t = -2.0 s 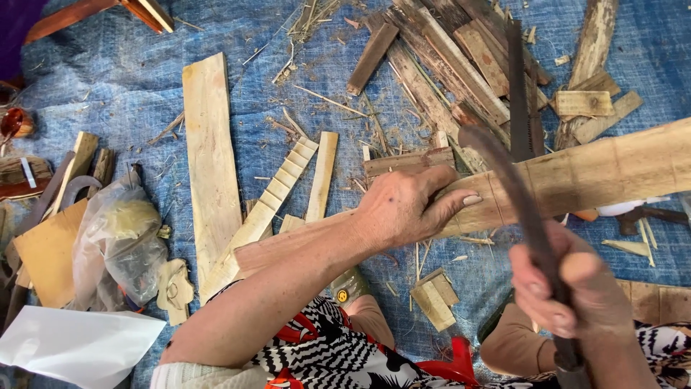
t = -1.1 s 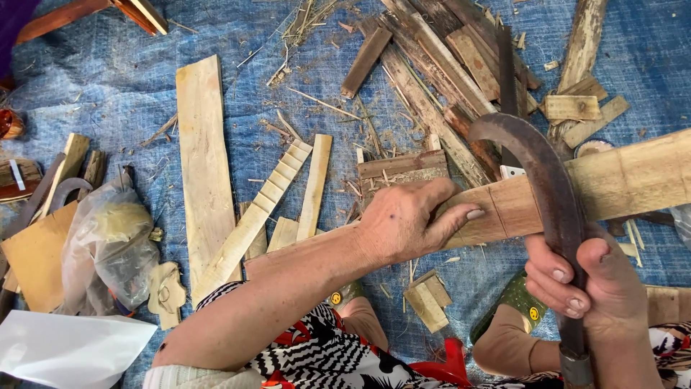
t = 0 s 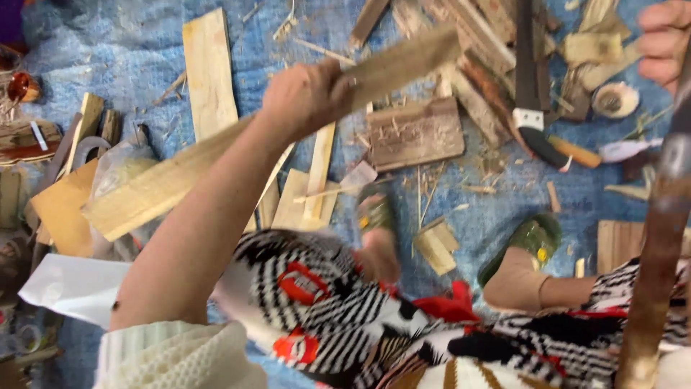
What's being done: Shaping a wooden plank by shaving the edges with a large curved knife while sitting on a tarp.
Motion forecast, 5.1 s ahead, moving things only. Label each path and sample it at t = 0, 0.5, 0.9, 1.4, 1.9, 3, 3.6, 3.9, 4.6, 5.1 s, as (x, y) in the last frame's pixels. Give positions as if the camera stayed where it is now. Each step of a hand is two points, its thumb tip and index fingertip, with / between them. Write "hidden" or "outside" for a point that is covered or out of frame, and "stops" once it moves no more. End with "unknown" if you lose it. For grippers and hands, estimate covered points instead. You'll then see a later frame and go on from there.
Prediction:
long wooden plank with scored lines: (275, 130) (353, 171) (372, 172) (372, 152) (378, 135) (340, 132) (345, 132) (373, 147) (362, 153) (360, 149)
large hooked knife with long wooden handle: (676, 157) (600, 144) (503, 87) (491, 76) (580, 148) (559, 135) (559, 135) (559, 135) (559, 135) (568, 157)
dark brown piece of wood: (492, 97) (492, 97) (492, 97) (492, 97) (492, 97) (478, 75) (421, 102) (426, 60) stops
left hand: (350, 84)/(331, 92) (395, 142)/(387, 145) (400, 148)/(397, 138) (408, 148)/(398, 122) (393, 146)/(384, 123) (353, 149)/(336, 130) (364, 145)/(348, 122) (391, 161)/(392, 134) (421, 157)/(423, 129) (415, 152)/(420, 127)
right hand: (622, 139)/(601, 118) (589, 109)/(567, 96) (481, 66)/(461, 63) (477, 73)/(472, 54) (577, 131)/(584, 115) (482, 123)/(490, 85) (411, 153)/(387, 145) (454, 143)/(454, 126) (445, 150)/(450, 125) (563, 178)/(575, 162)

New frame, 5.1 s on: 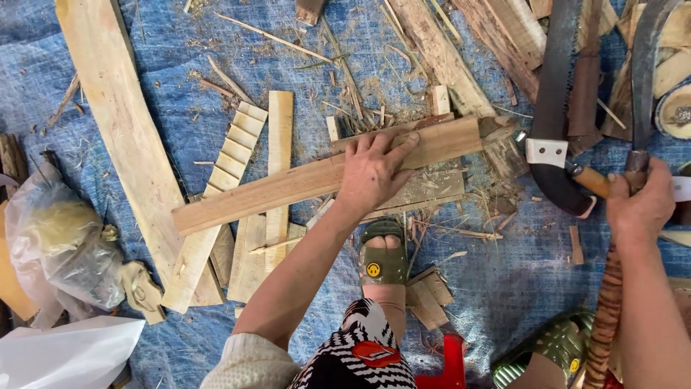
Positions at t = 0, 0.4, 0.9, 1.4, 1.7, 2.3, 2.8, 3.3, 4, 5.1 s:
long wooden plank with scored lines: (329, 177) (329, 181) (329, 181) (312, 186) (325, 189) (316, 197) (318, 195) (313, 195) stops
large hooked knife with long wooden handle: (637, 164) (655, 186) (525, 209) (491, 143) (464, 143) (471, 206) stops
left hand: (408, 172)/(414, 135) (404, 178)/(412, 137) (397, 178)/(410, 139) (383, 177)/(393, 144) (401, 174)/(383, 134) (396, 158)/(384, 121) (395, 160)/(384, 123) (395, 160)/(385, 123) (412, 146)/(390, 108) (415, 148)/(395, 106)
right hand: (620, 178)/(646, 161) (628, 191)/(666, 154) (511, 204)/(516, 169) (468, 142)/(476, 120) (449, 141)/(455, 101) (470, 196)/(473, 160) (465, 197)/(465, 165) (463, 198)/(462, 167) (466, 198)/(467, 164) (467, 200)/(468, 168)

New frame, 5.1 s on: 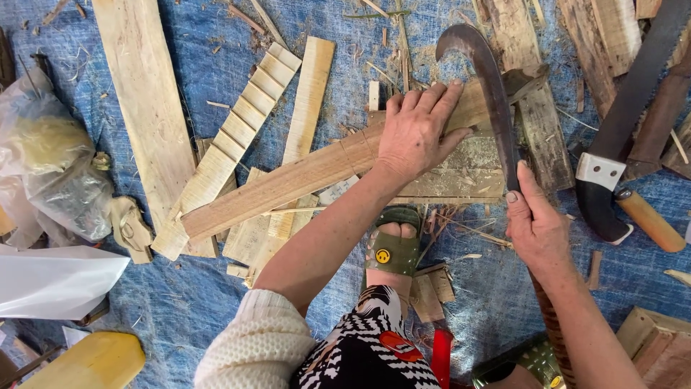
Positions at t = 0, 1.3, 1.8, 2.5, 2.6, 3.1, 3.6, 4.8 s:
long wooden plank with scored lines: (338, 162) (338, 161) (337, 161) (340, 162) (337, 162) (337, 158) (342, 151) (347, 149)
large hooked knife with long wooden handle: (518, 207) (518, 208) (514, 189) (513, 183) (511, 175) (515, 201) (537, 211) (510, 213)
right hand: (510, 202)/(519, 166) (511, 201)/(519, 166) (508, 180)/(514, 141) (504, 165)/(512, 130) (502, 165)/(510, 127) (509, 189)/(517, 153) (519, 207)/(532, 167) (498, 205)/(501, 177)

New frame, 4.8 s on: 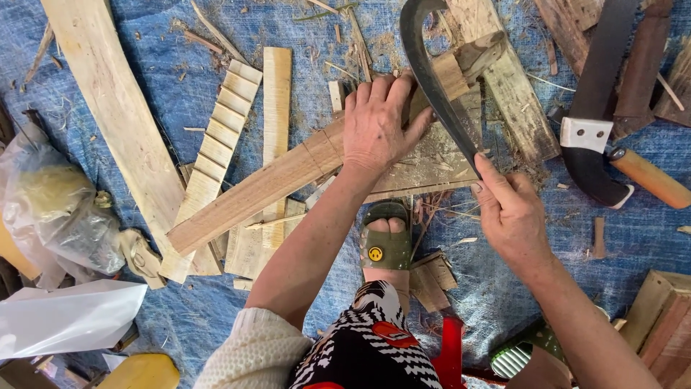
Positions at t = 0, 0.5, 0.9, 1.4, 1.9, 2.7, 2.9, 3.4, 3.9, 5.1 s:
long wooden plank with scored lines: (318, 155) (321, 155) (320, 155) (320, 155) (321, 160) (320, 158) (322, 159) (321, 159) (322, 160) (305, 169)
large hooked knife with long wooden handle: (491, 192) (490, 192) (488, 189) (480, 175) (473, 159) (511, 202) (501, 199) (499, 194) (500, 194) (562, 183)
left hand: (431, 114)/(407, 76) (428, 111)/(408, 70) (431, 111)/(408, 71) (429, 110)/(408, 69) (431, 108)/(406, 68) (436, 111)/(412, 63) (433, 110)/(411, 62) (432, 111)/(410, 66) (433, 112)/(411, 68) (436, 123)/(415, 76)
right hand: (478, 186)/(477, 156) (475, 190)/(478, 157) (474, 187)/(476, 155) (468, 171)/(468, 137) (462, 151)/(462, 118) (497, 202)/(499, 167) (490, 197)/(490, 165) (488, 193)/(488, 161) (489, 194)/(488, 160) (551, 176)/(562, 133)

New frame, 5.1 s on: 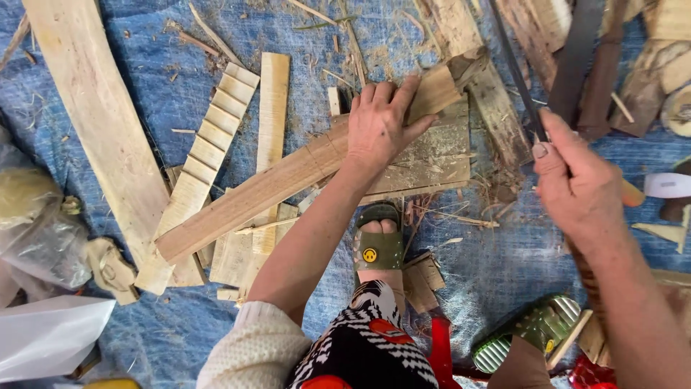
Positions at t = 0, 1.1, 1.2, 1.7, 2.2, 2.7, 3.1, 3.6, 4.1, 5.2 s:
long wooden plank with scored lines: (309, 164) (315, 165) (315, 171) (328, 186) (326, 153) (322, 157) stops
large hooked knife with long wooden handle: (551, 160) (514, 115) (527, 108) (536, 156) (467, 178) (469, 177) (469, 177) (465, 176) stops
left hand: (432, 117)/(412, 74) (435, 103)/(410, 65) (433, 105)/(408, 71) (425, 130)/(408, 89) (416, 122)/(401, 90) (410, 102)/(394, 92) (410, 101)/(389, 93) (408, 102)/(390, 88) stops
right hand: (541, 155)/(548, 116) (506, 110)/(495, 76) (517, 101)/(500, 67) (521, 155)/(505, 111) (458, 173)/(448, 147) (460, 180)/(455, 148) (461, 179)/(455, 148) (455, 175)/(452, 145) (457, 175)/(454, 143) (456, 170)/(453, 139)

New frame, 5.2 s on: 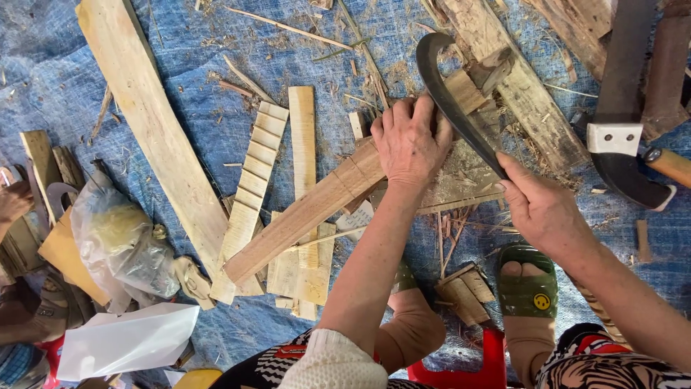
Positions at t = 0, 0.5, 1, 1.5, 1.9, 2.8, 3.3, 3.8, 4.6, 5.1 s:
large hooked knife with long wooden handle: (516, 189) (512, 185) (518, 191) (514, 177) (500, 168) (499, 170) (528, 184) stops
left hand: (446, 114)/(429, 102) (446, 115)/(431, 100) (440, 108)/(423, 88) (442, 105)/(428, 94) (438, 107)/(428, 99) (442, 104)/(433, 97) (452, 99)/(435, 88) (451, 109)/(430, 98) (450, 103)/(432, 94) (453, 103)/(433, 96)
right hand: (505, 187)/(501, 152) (502, 180)/(497, 146) (506, 186)/(502, 149) (501, 173)/(492, 133) (490, 152)/(480, 128) (487, 152)/(481, 127) (516, 183)/(511, 145) (509, 185)/(503, 151) (510, 183)/(504, 148) (512, 183)/(507, 147)

